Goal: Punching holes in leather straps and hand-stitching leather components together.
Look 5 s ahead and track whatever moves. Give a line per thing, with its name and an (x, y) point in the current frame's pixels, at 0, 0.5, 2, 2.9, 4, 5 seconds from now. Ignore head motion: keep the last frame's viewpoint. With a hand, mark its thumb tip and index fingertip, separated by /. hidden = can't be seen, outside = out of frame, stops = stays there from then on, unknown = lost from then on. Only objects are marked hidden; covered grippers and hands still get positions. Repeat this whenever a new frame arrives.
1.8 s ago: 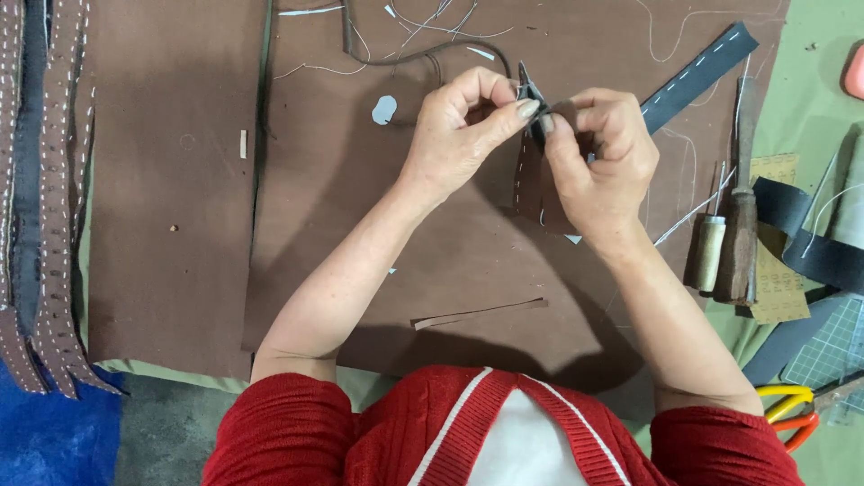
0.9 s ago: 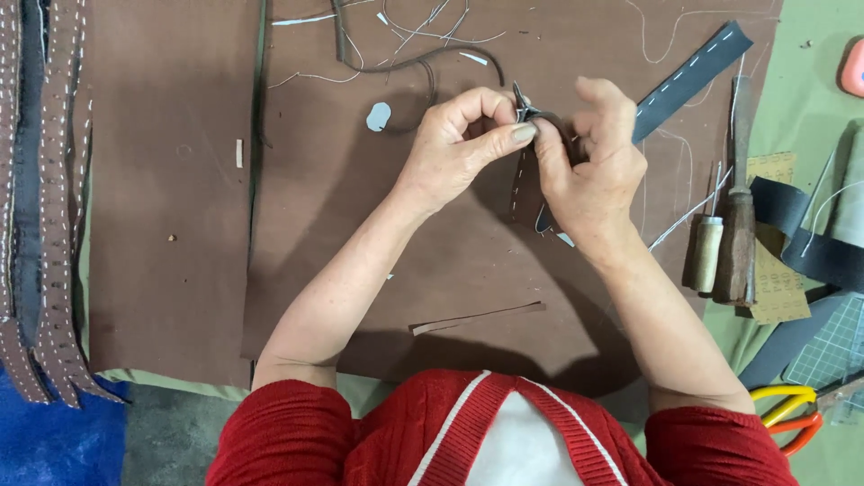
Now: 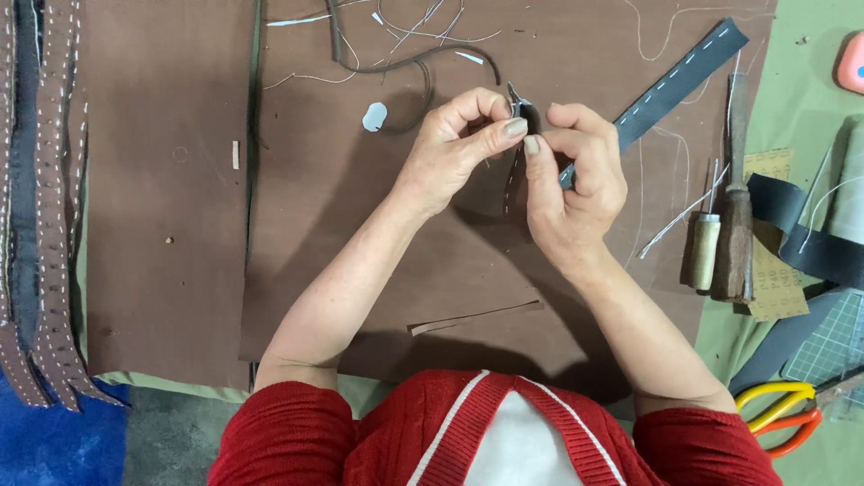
short plain brown leather strip: (532, 130) (533, 176) (542, 167) (530, 160) (522, 143) (533, 136)
left hand: (523, 126)/(503, 135) (523, 132)/(500, 139) (519, 139)/(515, 126) (517, 124)/(518, 114) (498, 110)/(504, 107) (510, 98)/(517, 86)
right hand: (538, 136)/(544, 144) (540, 134)/(554, 143) (543, 151)/(569, 124) (507, 172)/(529, 143) (515, 188)/(516, 147) (522, 198)/(505, 150)

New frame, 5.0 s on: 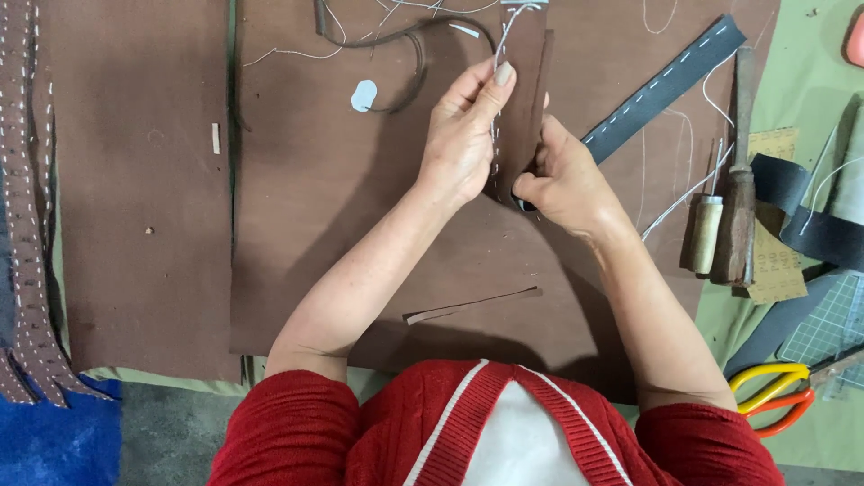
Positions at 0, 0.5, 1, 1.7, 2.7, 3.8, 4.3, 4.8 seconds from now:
long brown and black leather strap with white stitching: (508, 192) (510, 193) (513, 184) (514, 185) (530, 200) (534, 199) (537, 200) (542, 196)
short plain brown leather strip: (532, 115) (541, 107) (528, 88) (523, 81) (508, 104) (529, 93) (519, 98) (539, 84)
left hand: (508, 74)/(516, 61) (510, 97)/(510, 90) (518, 106)/(521, 103) (506, 81)/(508, 83) (451, 28)/(453, 44) (504, 44)/(501, 29) (476, 21)/(477, 27) (529, 57)/(527, 46)
right hand: (520, 181)/(503, 130) (526, 176)/(541, 155) (517, 170)/(522, 134) (508, 141)/(512, 144) (513, 141)/(535, 161) (518, 123)/(529, 134) (522, 128)/(534, 119) (541, 105)/(547, 117)

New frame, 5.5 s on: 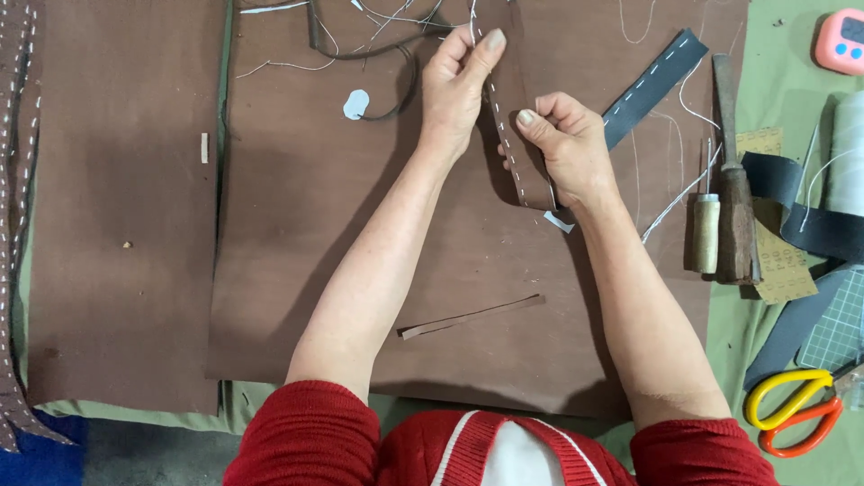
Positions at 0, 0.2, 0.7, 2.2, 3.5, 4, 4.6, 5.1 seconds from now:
short plain brown leather strip: (527, 84) (526, 88) (514, 90) hidden (545, 102) (547, 113) (549, 114) (555, 97)
left hand: (500, 40)/(490, 57) (501, 37)/(494, 56) (490, 34)/(489, 29) (515, 42)/(516, 44) (510, 43)/(511, 42) (522, 48)/(523, 48) (523, 47)/(525, 50) (499, 37)/(500, 36)
right hand: (519, 113)/(533, 122) (517, 116)/(526, 119) (532, 107)/(514, 109) (545, 99)/(546, 99) (577, 74)/(555, 75) (549, 88)/(550, 84) (551, 87)/(552, 85) (570, 80)/(575, 77)

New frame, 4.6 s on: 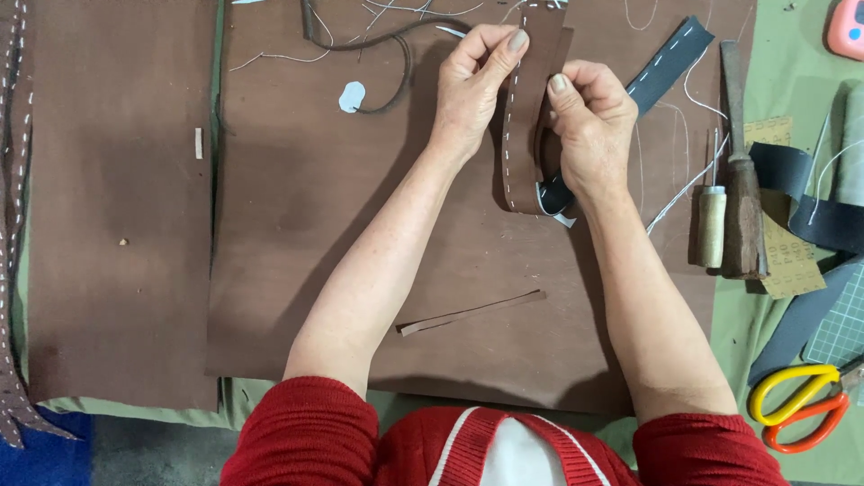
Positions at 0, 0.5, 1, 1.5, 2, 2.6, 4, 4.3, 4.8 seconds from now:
long brown and black leather strap with white stitching: (522, 201) (530, 199) (576, 186) (549, 188) (543, 190) (543, 200) (538, 201) (542, 199) (538, 209)
short plain brown leather strip: (551, 105) (557, 87) (599, 60) (601, 75) (618, 85) (555, 102) (555, 74) (568, 83) (584, 92)
left hand: (523, 36)/(525, 39) (498, 25)/(499, 24) (479, 18)/(479, 21) (462, 10)/(465, 9) (472, 13)/(471, 12) (488, 22)/(481, 11) (486, 56)/(468, 43) (482, 23)/(473, 24) (483, 31)/(477, 17)
right hand: (553, 77)/(554, 75) (573, 70)/(578, 67) (617, 56)/(618, 64) (641, 43)/(641, 46) (637, 40)/(631, 69) (568, 67)/(570, 79) (552, 74)/(562, 87) (570, 74)/(589, 81) (588, 82)/(604, 79)

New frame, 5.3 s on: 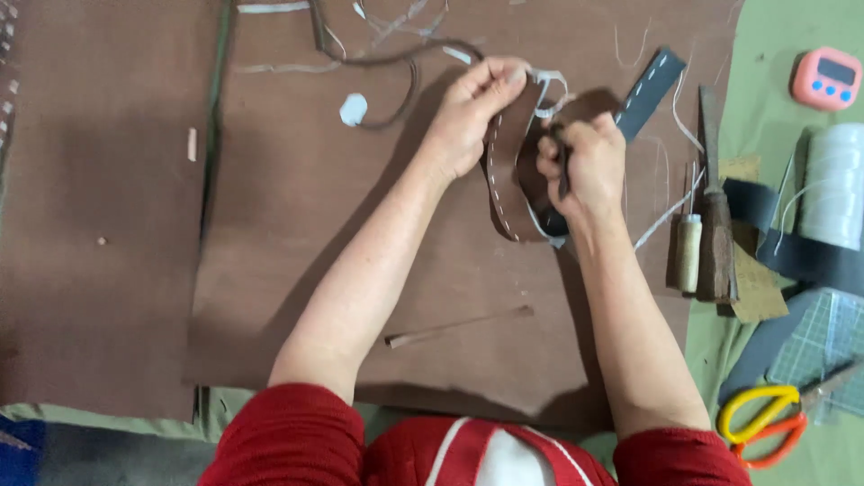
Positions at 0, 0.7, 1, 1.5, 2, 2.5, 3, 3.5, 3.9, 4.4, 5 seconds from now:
short plain brown leather strip: (562, 135) (548, 124) (538, 125) (569, 108) (558, 117) (560, 117) (544, 143) (564, 121) (561, 121) (539, 125) (549, 145)
left hand: (515, 75)/(520, 73) (489, 53)/(495, 48) (471, 43)/(482, 39) (512, 78)/(515, 55) (512, 79)/(510, 63) (513, 80)/(515, 64) (538, 107)/(524, 83) (514, 94)/(514, 38) (515, 63)/(514, 69) (527, 87)/(519, 42) (542, 106)/(546, 53)
right hand: (556, 140)/(563, 115) (526, 125)/(544, 123) (512, 135)/(531, 136) (534, 116)/(553, 117) (530, 127)/(546, 117) (534, 125)/(549, 119) (521, 135)/(534, 122) (534, 112)/(553, 117) (532, 113)/(550, 115) (544, 102)/(539, 93) (570, 92)/(582, 138)

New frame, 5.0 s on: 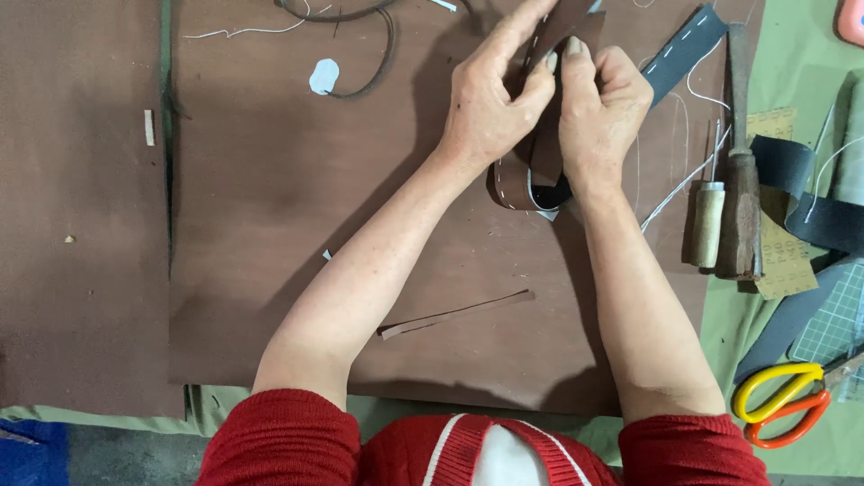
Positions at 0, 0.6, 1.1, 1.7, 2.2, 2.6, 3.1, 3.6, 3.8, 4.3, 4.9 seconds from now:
short plain brown leather strip: (552, 108) (554, 113) (547, 127) (553, 115) (553, 99) (546, 101) (553, 96) (549, 94) (548, 92) (553, 103) (544, 92)
left hand: (542, 61)/outside (554, 56)/(561, 34) (553, 69)/(561, 56) (560, 66)/(569, 57) (549, 52)/(555, 44) (543, 45)/(545, 45) (549, 49)/(554, 54) (540, 44)/(545, 40) (538, 42)/(542, 38) (561, 60)/(569, 55) (537, 46)/(539, 20)
right hand: (576, 41)/(591, 97) (587, 35)/(599, 82) (587, 41)/(583, 64) (586, 43)/(583, 41) (576, 39)/(571, 36) (553, 52)/(577, 67) (576, 44)/(590, 68) (562, 44)/(573, 53) (553, 50)/(564, 46) (563, 48)/(586, 63) (540, 69)/(552, 52)

